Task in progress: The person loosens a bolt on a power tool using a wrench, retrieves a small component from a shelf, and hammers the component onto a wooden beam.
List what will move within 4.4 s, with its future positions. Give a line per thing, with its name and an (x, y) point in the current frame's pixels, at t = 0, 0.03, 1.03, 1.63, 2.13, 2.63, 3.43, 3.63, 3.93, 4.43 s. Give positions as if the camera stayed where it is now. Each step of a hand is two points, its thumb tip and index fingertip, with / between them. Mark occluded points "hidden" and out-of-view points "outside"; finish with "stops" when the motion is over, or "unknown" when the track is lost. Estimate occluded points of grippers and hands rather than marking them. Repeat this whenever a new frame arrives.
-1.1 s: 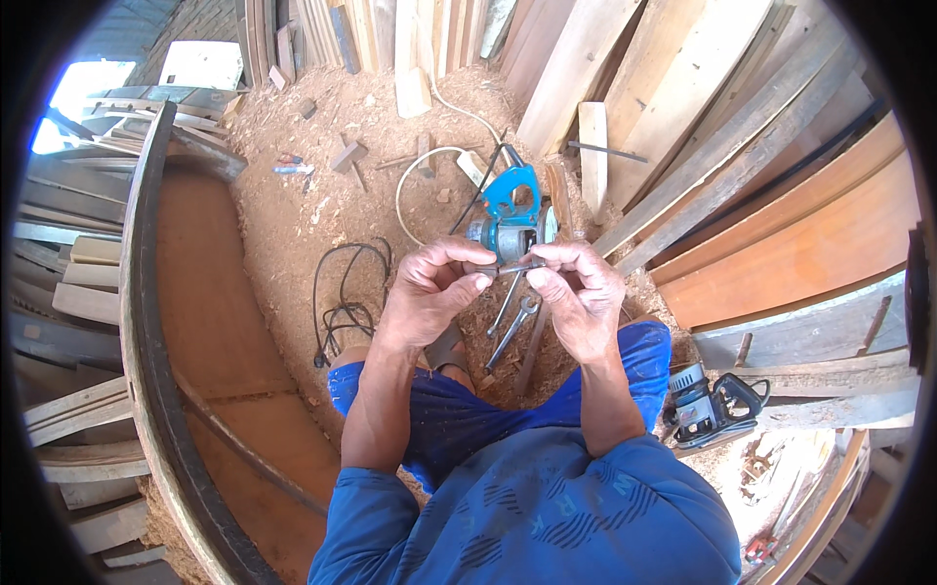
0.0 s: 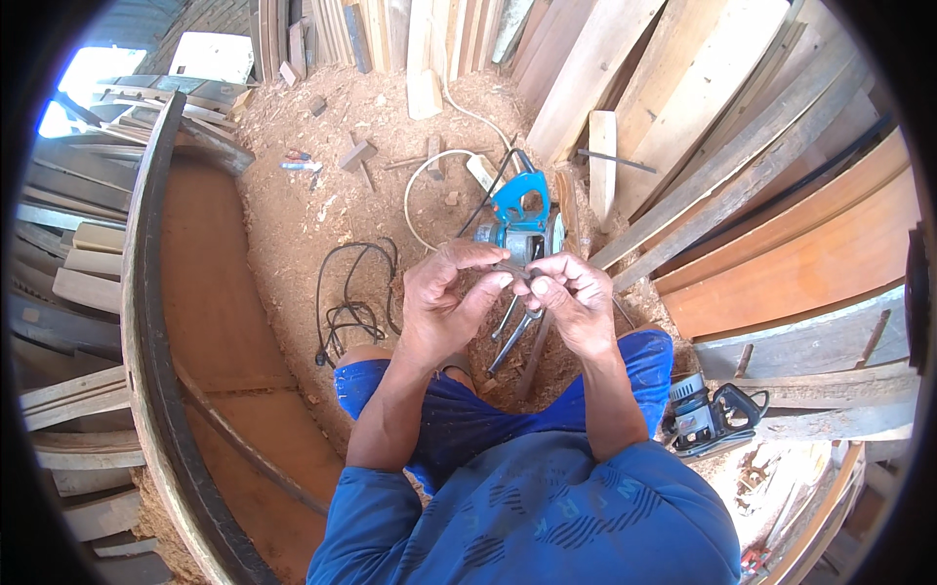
small metal bit with sleeve: (518, 273) (518, 274) (511, 270) (518, 272) (518, 266) (522, 269) (524, 273) (527, 276) (531, 277) (541, 275)
left hand: (499, 281)/(495, 259) (499, 281)/(495, 259) (491, 270)/(488, 247) (497, 270)/(494, 255) (509, 279)/(511, 251) (516, 282)/(519, 257) (506, 277)/(512, 260) (512, 278)/(516, 266) (518, 278)/(516, 274) (532, 286)/(536, 271)
right hand: (536, 282)/(529, 271) (536, 284)/(530, 272) (535, 291)/(529, 274) (540, 283)/(532, 267) (544, 276)/(526, 258) (541, 275)/(521, 257) (550, 286)/(543, 260) (551, 286)/(542, 265) (552, 283)/(546, 269) (553, 259)/(556, 279)

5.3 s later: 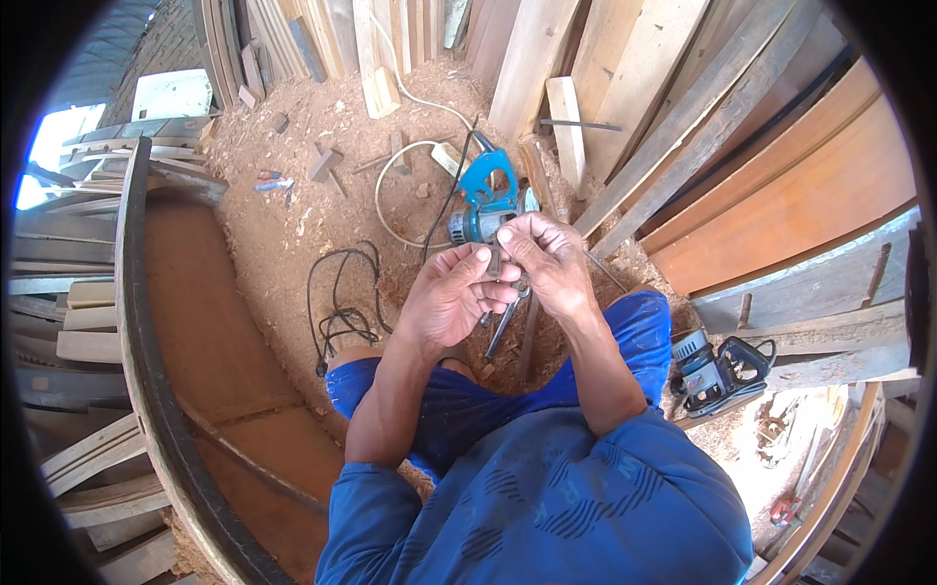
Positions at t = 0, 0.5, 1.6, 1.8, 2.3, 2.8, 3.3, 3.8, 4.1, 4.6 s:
small metal bit with sleeve: (495, 259) (493, 258) (375, 273) (358, 260) (160, 380) (172, 504) (175, 496) stops
wooden-handled hammer: (529, 336) (529, 336) (532, 332) (529, 340) (366, 212) hidden hidden (101, 525) stops
left hand: (478, 252)/(500, 255) (477, 252)/(495, 250) (387, 282)/(376, 269) (370, 267)/(366, 259) (177, 379)/(172, 377) (176, 500)/(176, 504) (183, 497)/(184, 499) stops
right hand: (505, 233)/(500, 241) (512, 224)/(503, 237) (524, 313)/(523, 316) (510, 314)/(513, 323) (355, 204)/(351, 201) unknown

